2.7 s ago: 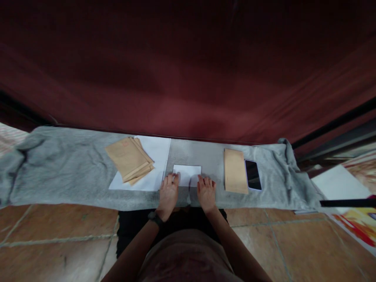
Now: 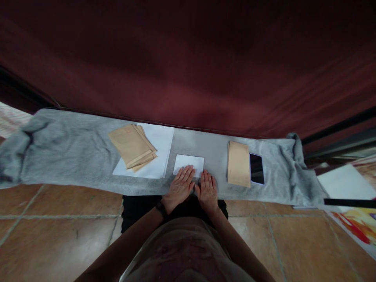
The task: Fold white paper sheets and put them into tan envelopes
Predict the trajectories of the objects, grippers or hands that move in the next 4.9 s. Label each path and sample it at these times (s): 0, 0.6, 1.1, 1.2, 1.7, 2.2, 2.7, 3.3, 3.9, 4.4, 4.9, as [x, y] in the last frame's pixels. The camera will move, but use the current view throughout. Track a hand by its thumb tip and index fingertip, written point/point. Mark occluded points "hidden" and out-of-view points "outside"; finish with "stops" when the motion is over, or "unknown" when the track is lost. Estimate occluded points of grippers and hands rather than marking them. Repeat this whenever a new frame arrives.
left hand: [192, 183]/[195, 171] [195, 178]/[196, 166] [186, 173]/[184, 161] [186, 174]/[184, 162] [183, 174]/[184, 161] [184, 172]/[179, 160] [201, 174]/[201, 163] [191, 168]/[188, 157] [188, 168]/[187, 158] unknown
right hand: [196, 185]/[202, 173] [198, 185]/[202, 173] [198, 182]/[202, 170] [195, 178]/[199, 167] [188, 173]/[191, 161] [196, 174]/[201, 163] [200, 176]/[201, 164] [198, 174]/[202, 163] [193, 170]/[195, 160] [198, 171]/[201, 160] [199, 170]/[202, 161]

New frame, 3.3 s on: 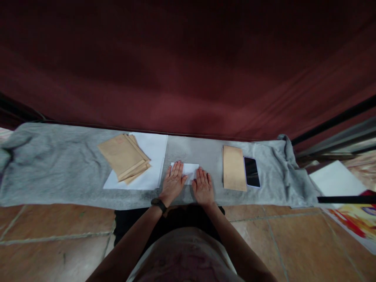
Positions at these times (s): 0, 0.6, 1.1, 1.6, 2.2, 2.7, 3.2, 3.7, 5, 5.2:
right hand: [194, 182]/[197, 170] [189, 177]/[191, 167] [194, 178]/[197, 167] [195, 178]/[197, 168] [200, 176]/[197, 168] [202, 177]/[197, 169] [200, 175]/[196, 177] [198, 177]/[197, 174] [186, 193]/[187, 179] [190, 193]/[191, 180]

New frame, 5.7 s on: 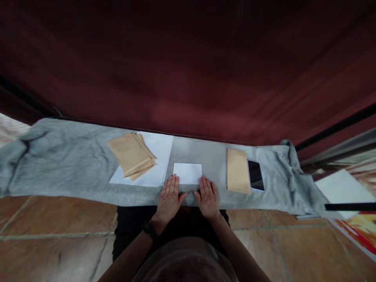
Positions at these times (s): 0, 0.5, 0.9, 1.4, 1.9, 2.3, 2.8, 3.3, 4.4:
left hand: [185, 193]/[178, 178] [197, 188]/[199, 177] [192, 179]/[189, 167] [187, 178]/[189, 167] [186, 179]/[187, 167] [185, 178]/[184, 166] [186, 176]/[179, 165] [188, 176]/[179, 165] [188, 193]/[182, 178]
right hand: [196, 193]/[200, 180] [199, 193]/[200, 180] [199, 192]/[201, 180] [190, 179]/[190, 169] [190, 176]/[191, 167] [191, 177]/[196, 167] [195, 178]/[201, 168] [202, 180]/[207, 169] [196, 194]/[199, 182]

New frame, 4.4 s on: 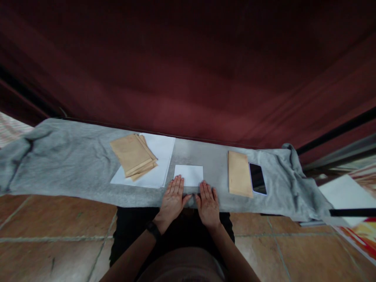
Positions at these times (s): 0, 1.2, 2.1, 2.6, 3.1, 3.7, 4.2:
left hand: [189, 195]/[183, 179] [199, 190]/[195, 174] [185, 183]/[183, 171] [188, 184]/[183, 171] [189, 184]/[183, 171] [197, 182]/[194, 171] [190, 178]/[185, 166]
right hand: [197, 196]/[200, 184] [199, 197]/[200, 185] [186, 180]/[187, 170] [193, 181]/[196, 170] [196, 182]/[200, 171] [199, 183]/[200, 171] [196, 179]/[199, 169]

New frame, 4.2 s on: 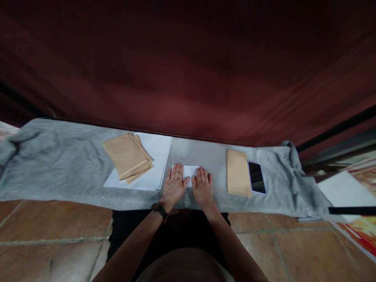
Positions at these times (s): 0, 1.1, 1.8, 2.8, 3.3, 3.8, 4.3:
folded white paper sheet: [186, 176] [186, 176] [186, 177] [194, 174] [188, 179] stops
left hand: [187, 179]/[182, 167] [182, 178]/[178, 166] [174, 172]/[175, 165] [183, 181]/[176, 169] [180, 180]/[182, 170] [187, 187]/[183, 174] [181, 186]/[185, 172]
right hand: [193, 179]/[197, 169] [195, 178]/[200, 168] [195, 180]/[200, 169] [200, 175]/[199, 171] [201, 182]/[200, 173] [201, 183]/[200, 176] [185, 181]/[184, 171]

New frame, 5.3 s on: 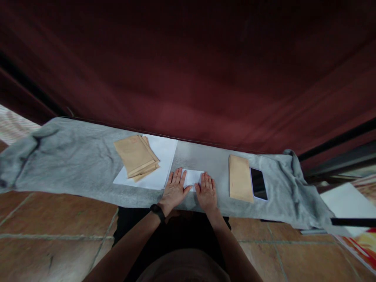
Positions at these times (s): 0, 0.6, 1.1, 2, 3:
tan envelope: [133, 155] [133, 155] [134, 155] [138, 159] [175, 191]
left hand: [190, 186]/[185, 172] [185, 192]/[178, 177] [142, 170]/[144, 165] [150, 179]/[152, 179] [179, 208]/[187, 181]
right hand: [197, 185]/[203, 175] [198, 185]/[203, 174] [198, 186]/[203, 175] [198, 185]/[201, 175] [200, 195]/[192, 186]

